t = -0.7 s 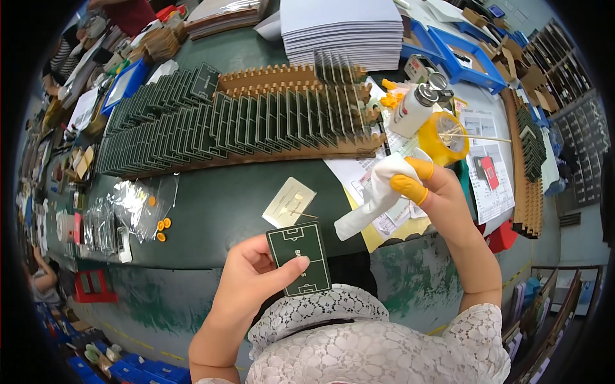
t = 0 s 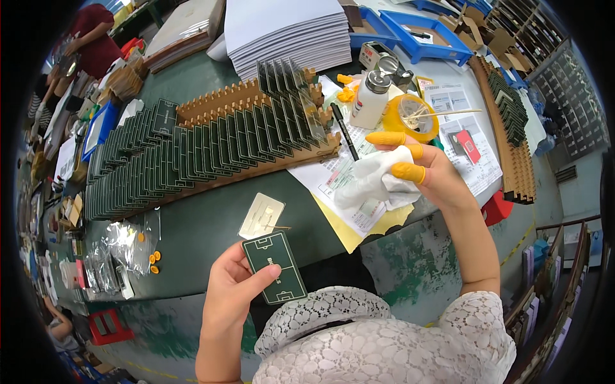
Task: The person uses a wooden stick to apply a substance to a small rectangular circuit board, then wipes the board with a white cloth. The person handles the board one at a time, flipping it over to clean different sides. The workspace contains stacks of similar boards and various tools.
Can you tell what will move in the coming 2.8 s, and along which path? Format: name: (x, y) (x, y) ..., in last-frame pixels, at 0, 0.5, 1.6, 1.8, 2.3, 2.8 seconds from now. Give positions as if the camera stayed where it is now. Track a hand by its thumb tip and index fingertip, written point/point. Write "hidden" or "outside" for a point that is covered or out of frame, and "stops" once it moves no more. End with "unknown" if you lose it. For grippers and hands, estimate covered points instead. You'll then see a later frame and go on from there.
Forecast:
white wiping cloth: (380, 171) (400, 157) (395, 84) (361, 169) (315, 245) (339, 201)
left hand: (277, 269)/(272, 239) (280, 268)/(278, 245) (271, 265)/(273, 250) (278, 268)/(279, 255) (287, 276)/(286, 259) (275, 268)/(279, 254)
right hand: (392, 168)/(378, 157) (391, 152)/(389, 138) (404, 104)/(400, 92) (369, 174)/(363, 160) (330, 248)/(329, 250) (360, 221)/(350, 209)

